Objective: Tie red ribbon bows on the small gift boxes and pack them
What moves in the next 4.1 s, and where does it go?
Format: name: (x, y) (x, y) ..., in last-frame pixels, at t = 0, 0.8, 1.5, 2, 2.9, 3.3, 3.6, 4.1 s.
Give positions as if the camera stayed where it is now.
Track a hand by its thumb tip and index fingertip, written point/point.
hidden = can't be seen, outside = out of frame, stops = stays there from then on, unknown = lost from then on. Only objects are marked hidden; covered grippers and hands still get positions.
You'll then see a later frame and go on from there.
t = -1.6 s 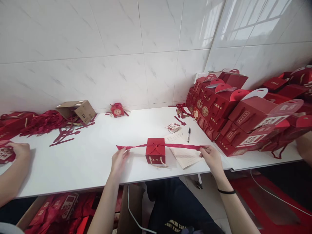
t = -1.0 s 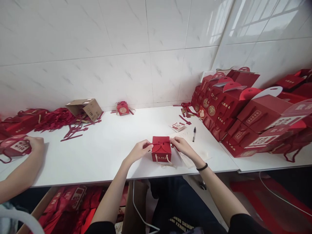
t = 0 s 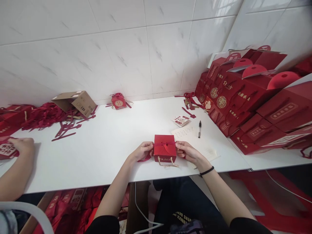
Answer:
small red gift box with ribbon and gold cord handles: (165, 148) (165, 147) (165, 148) (164, 147) (167, 158) stops
left hand: (155, 146)/(151, 151) (156, 147)/(150, 151) (157, 147)/(154, 153) (156, 145)/(152, 151) (142, 164)/(138, 170) (121, 161)/(117, 167) (137, 153)/(137, 157) (157, 155)/(153, 161)
right hand: (175, 145)/(179, 149) (175, 145)/(180, 148) (173, 145)/(179, 148) (172, 140)/(179, 144) (204, 156)/(211, 162) (216, 154)/(226, 161) (203, 142)/(203, 146) (176, 151)/(183, 156)

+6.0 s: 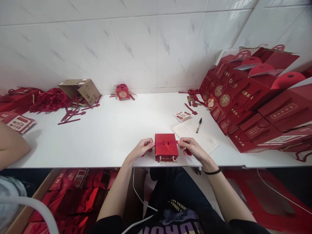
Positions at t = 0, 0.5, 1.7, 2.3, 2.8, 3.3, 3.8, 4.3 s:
left hand: (156, 143)/(150, 148) (160, 140)/(155, 146) (158, 141)/(158, 146) (164, 131)/(167, 130) (161, 142)/(164, 143) (164, 140)/(168, 143) (162, 137)/(164, 145) (161, 138)/(165, 146)
right hand: (177, 141)/(181, 148) (170, 142)/(168, 147) (167, 140)/(165, 136) (167, 139)/(169, 137) (168, 139)/(170, 140) (168, 139)/(169, 140) (170, 143)/(169, 143) (171, 141)/(168, 143)

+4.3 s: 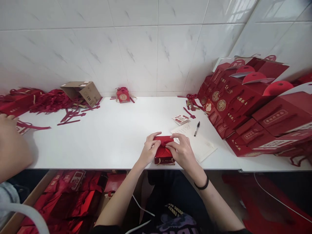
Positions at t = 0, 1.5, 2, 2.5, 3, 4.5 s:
left hand: (159, 140)/(163, 148) (158, 145)/(156, 150) (157, 145)/(152, 150) (156, 146)/(151, 152) (163, 146)/(164, 146) (164, 146)/(166, 147)
right hand: (169, 144)/(166, 145) (167, 144)/(172, 151) (172, 143)/(176, 150) (176, 146)/(180, 151) (157, 137)/(155, 138) (178, 145)/(179, 150)

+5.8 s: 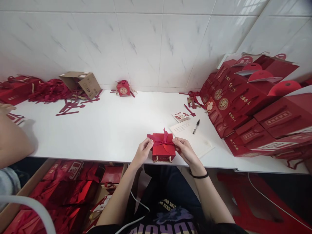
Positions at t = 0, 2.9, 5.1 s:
small red gift box with ribbon and gold cord handles: (163, 147) (170, 185) (86, 208)
pen with black grip: (196, 127) (208, 149) hidden
left hand: (154, 140)/(151, 147) (147, 186)/(159, 173) (69, 214)/(96, 183)
right hand: (173, 139)/(177, 147) (188, 137)/(183, 143) unknown

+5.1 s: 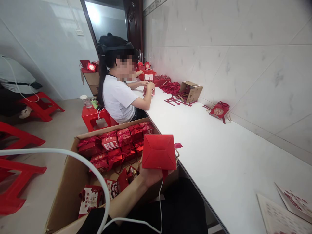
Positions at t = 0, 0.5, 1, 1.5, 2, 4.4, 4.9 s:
small red gift box with ribbon and gold cord handles: (159, 152) (160, 153) (143, 135) (146, 129) hidden hidden hidden
left hand: (153, 145)/(171, 147) (152, 146)/(167, 147) (149, 142)/(145, 130) (154, 139)/(152, 129) (198, 170)/(202, 158) unknown

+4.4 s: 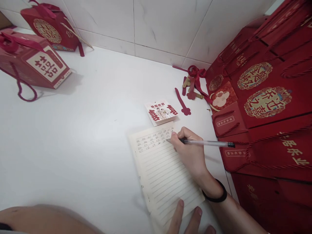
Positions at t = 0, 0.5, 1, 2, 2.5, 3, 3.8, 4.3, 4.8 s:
pen with black grip: (202, 142) (211, 144) (194, 140) outside outside outside outside (224, 220) (187, 188)
pinkish-red gift box with ribbon and red cord handles: (35, 62) (35, 62) (35, 62) (111, 173) (114, 210) (113, 215) outside (100, 223) outside
right hand: (173, 134)/(181, 145) (184, 124)/(185, 132) (186, 121)/(177, 125) unknown

